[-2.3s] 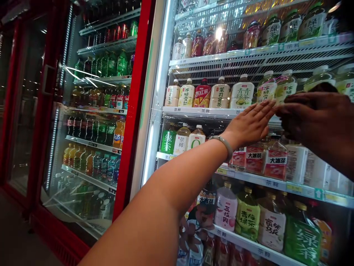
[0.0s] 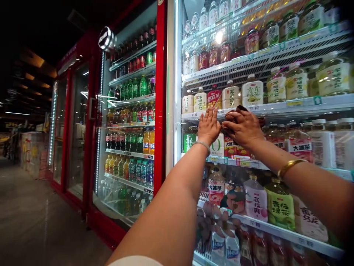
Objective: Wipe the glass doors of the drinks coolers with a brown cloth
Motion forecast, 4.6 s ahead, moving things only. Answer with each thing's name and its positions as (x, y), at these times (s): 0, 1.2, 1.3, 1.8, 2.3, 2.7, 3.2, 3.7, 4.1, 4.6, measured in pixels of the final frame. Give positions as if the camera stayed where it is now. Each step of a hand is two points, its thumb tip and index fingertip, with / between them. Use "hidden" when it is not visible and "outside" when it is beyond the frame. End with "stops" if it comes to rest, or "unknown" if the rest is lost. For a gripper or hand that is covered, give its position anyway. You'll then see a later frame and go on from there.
brown cloth: (237, 120) (226, 110) (225, 110) (214, 94) (196, 84) (187, 80) (187, 71) (192, 62) (196, 58) (207, 52)
left hand: (217, 122)/(215, 109) (214, 124)/(215, 111) (214, 122)/(214, 110) (200, 106)/(202, 96) (184, 101)/(184, 89) (178, 89)/(179, 80) (179, 83)/(178, 71) (184, 76)/(185, 66) (189, 78)/(188, 66) (198, 66)/(197, 56)

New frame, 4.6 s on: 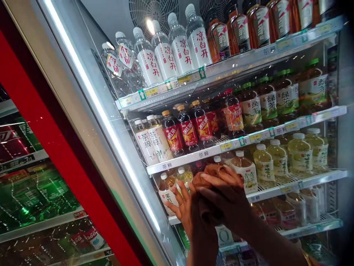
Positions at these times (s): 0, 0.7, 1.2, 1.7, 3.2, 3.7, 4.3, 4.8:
brown cloth: (213, 191) (266, 167) (294, 167) (313, 159) outside outside outside outside
left hand: (199, 203)/(190, 183) (236, 191)/(235, 171) (270, 190)/(266, 168) (275, 188)/(274, 166) outside outside outside outside
right hand: (209, 200)/(202, 191) (258, 185)/(254, 173) (283, 184)/(280, 171) (291, 180)/(288, 166) outside outside outside outside

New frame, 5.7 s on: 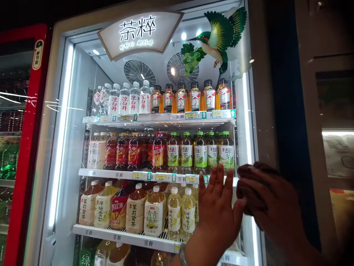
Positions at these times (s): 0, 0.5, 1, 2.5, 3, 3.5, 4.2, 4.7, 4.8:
brown cloth: (254, 188) (245, 181) (240, 154) (227, 124) (212, 145) (192, 161) (157, 147) (148, 151) (140, 162)
left hand: (238, 199)/(231, 172) (228, 187)/(222, 161) (234, 172)/(219, 144) (187, 136)/(188, 116) (184, 151)/(184, 131) (167, 157)/(170, 138) (137, 160)/(136, 141) (125, 161)/(124, 144) (122, 162)/(119, 144)
right hand: (246, 189)/(240, 178) (238, 179)/(232, 169) (228, 161)/(223, 153) (214, 129)/(209, 124) (198, 147)/(194, 141) (179, 160)/(177, 154) (149, 153)/(147, 145) (139, 155)/(140, 147) (132, 161)/(132, 155)

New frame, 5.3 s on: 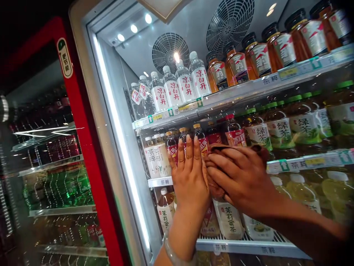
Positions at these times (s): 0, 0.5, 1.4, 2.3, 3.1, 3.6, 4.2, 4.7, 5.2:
brown cloth: (230, 164) (197, 157) (175, 163) (195, 156) (148, 136) (139, 96) (164, 91) (177, 90) (188, 80)
left hand: (201, 162)/(194, 139) (186, 171)/(178, 148) (166, 175)/(159, 156) (163, 175)/(159, 155) (136, 149)/(129, 129) (126, 123)/(122, 106) (138, 108)/(133, 85) (155, 94)/(151, 72) (158, 91)/(156, 64)
right hand: (215, 168)/(208, 163) (190, 166)/(185, 159) (162, 183)/(160, 171) (183, 179)/(175, 168) (135, 152)/(137, 145) (124, 104)/(130, 100) (143, 95)/(148, 91) (159, 91)/(162, 86) (172, 86)/(174, 81)

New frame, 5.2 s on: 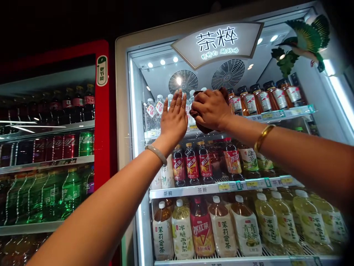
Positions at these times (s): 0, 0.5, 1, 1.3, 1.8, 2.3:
brown cloth: (208, 109) (229, 100) (240, 88) (247, 102) (237, 108) (238, 110)
left hand: (185, 113)/(187, 94) (211, 103)/(209, 87) (212, 103)/(210, 88) (211, 103)/(210, 88) (212, 103)/(210, 88) (218, 105)/(220, 87)
right hand: (196, 111)/(196, 107) (218, 102)/(216, 97) (223, 98)/(220, 89) (237, 97)/(228, 97) (229, 102)/(224, 92) (230, 96)/(223, 95)

